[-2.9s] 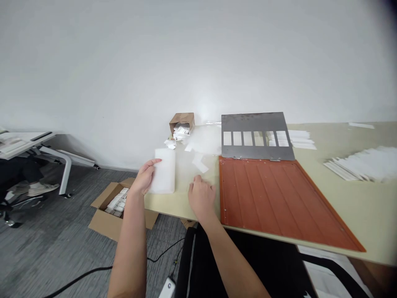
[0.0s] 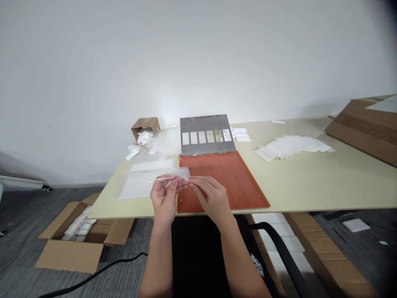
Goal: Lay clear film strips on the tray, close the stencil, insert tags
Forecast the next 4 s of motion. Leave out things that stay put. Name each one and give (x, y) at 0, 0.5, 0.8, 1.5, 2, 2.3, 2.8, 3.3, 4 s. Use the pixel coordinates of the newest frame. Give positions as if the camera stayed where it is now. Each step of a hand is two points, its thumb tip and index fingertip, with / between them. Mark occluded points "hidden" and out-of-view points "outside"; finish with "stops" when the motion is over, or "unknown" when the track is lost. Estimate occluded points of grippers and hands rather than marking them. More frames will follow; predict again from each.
large clear film backing sheet: (175, 175) (182, 177) (207, 170) (191, 181) (191, 180) (192, 182) (194, 176) (183, 175) (177, 178)
clear film strip: hidden hidden hidden hidden hidden hidden (210, 176) (238, 165) (241, 160)
left hand: (176, 181)/(171, 180) (184, 186)/(151, 174) (201, 201)/(206, 184) (195, 194)/(200, 187) (195, 199)/(203, 188) (201, 201)/(209, 188) (203, 198)/(205, 181) (166, 189)/(159, 181) (159, 180)/(146, 174)
right hand: (194, 186)/(189, 183) (205, 176)/(202, 182) (210, 181)/(209, 188) (201, 192)/(196, 186) (206, 192)/(197, 187) (211, 190)/(203, 189) (224, 174)/(216, 178) (260, 141)/(253, 143) (242, 141)/(240, 146)

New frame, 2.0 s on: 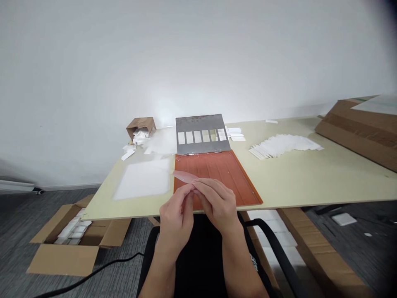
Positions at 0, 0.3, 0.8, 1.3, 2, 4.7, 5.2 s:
large clear film backing sheet: (187, 180) (188, 182) (190, 176) (179, 175) (173, 177) (185, 178) (185, 178)
clear film strip: hidden hidden (204, 175) (233, 164) (236, 157) (236, 172) (236, 172)
left hand: (190, 197)/(197, 187) (195, 199)/(203, 187) (197, 196)/(199, 179) (161, 188)/(154, 181) (155, 180)/(141, 174) unknown
right hand: (200, 190)/(191, 185) (205, 188)/(197, 187) (218, 172)/(210, 177) (253, 140)/(246, 142) (236, 140)/(235, 145) unknown

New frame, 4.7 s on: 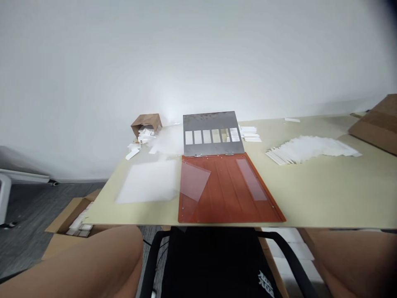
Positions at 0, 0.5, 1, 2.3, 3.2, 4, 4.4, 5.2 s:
large clear film backing sheet: (189, 181) (189, 181) (189, 181) (166, 176) (158, 173) (213, 187) (223, 199) (210, 218)
clear film strip: hidden hidden hidden hidden hidden (204, 182) (246, 186) (240, 179)

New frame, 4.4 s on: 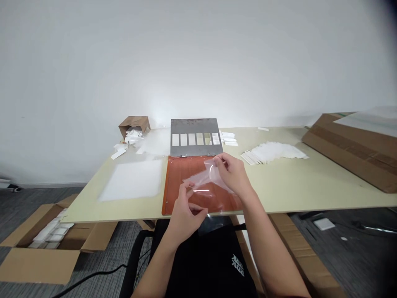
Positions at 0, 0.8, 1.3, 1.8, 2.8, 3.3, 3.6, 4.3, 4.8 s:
large clear film backing sheet: (205, 195) (192, 212) (181, 195) (178, 193) (171, 183) (176, 225) (176, 202) (186, 199) (186, 210)
clear film strip: hidden hidden hidden hidden hidden hidden (168, 185) (185, 180) (206, 177)
left hand: (206, 210)/(194, 189) (179, 229)/(170, 204) (167, 205)/(158, 191) (165, 203)/(149, 183) (167, 207)/(171, 203) (165, 202)/(168, 209) (171, 202)/(173, 193) (177, 211)/(166, 189) (168, 227)/(164, 200)
right hand: (216, 159)/(214, 165) (219, 160)/(217, 155) (217, 172)/(216, 170) (222, 169)/(220, 168) (159, 203)/(160, 197) (158, 195)/(156, 198) (171, 177)/(169, 184) (186, 164)/(185, 172) (206, 157)/(205, 162)

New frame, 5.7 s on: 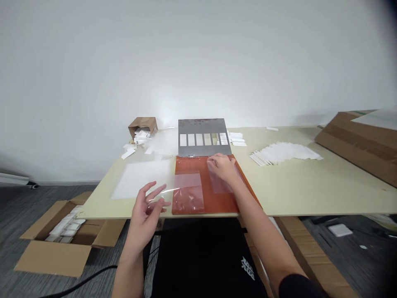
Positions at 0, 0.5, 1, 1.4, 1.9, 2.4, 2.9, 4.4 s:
large clear film backing sheet: (180, 193) (179, 198) (177, 204) (184, 218) (150, 175) hidden hidden hidden
clear film strip: hidden hidden (177, 188) (202, 178) (204, 177) (203, 177) (203, 173) (199, 177)
small clear film backing sheet: hidden hidden hidden hidden hidden hidden (165, 152) (162, 176)
left hand: (163, 199)/(155, 185) (166, 202)/(163, 197) (173, 206)/(169, 197) (166, 212)/(162, 201) (141, 177)/(131, 168) unknown
right hand: (210, 162)/(209, 163) (153, 200)/(157, 194) (176, 179)/(175, 184) (204, 159)/(204, 163) (205, 160)/(204, 161) (201, 169)/(202, 171) (206, 180)/(205, 180) (158, 190)/(157, 195)

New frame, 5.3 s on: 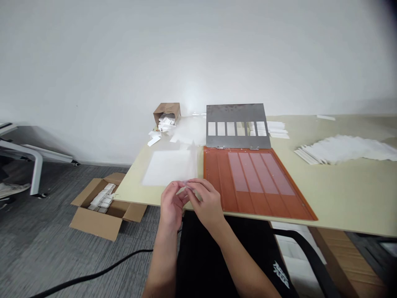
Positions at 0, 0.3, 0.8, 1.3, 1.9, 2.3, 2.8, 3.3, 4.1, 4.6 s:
small clear film backing sheet: (189, 179) (189, 178) (190, 167) (186, 166) (194, 175) (198, 171) (209, 163) (207, 157) (196, 164) (200, 171)
clear film strip: hidden hidden hidden hidden hidden (206, 173) (222, 168) (227, 170) stops
left hand: (181, 183)/(182, 188) (180, 182)/(181, 189) (188, 185)/(188, 187) (192, 188)/(193, 189) (186, 182)/(185, 181) (203, 189)/(197, 175) (208, 177)/(200, 159) (210, 168)/(196, 154) (196, 169)/(186, 161) (203, 179)/(195, 170)
right hand: (191, 189)/(185, 186) (192, 190)/(184, 188) (194, 191)/(190, 185) (197, 190)/(192, 188) (208, 177)/(205, 181) (215, 177)/(212, 179) (234, 183)/(233, 186) (235, 189)/(235, 192) (224, 186)/(226, 185) (203, 185)/(205, 180)

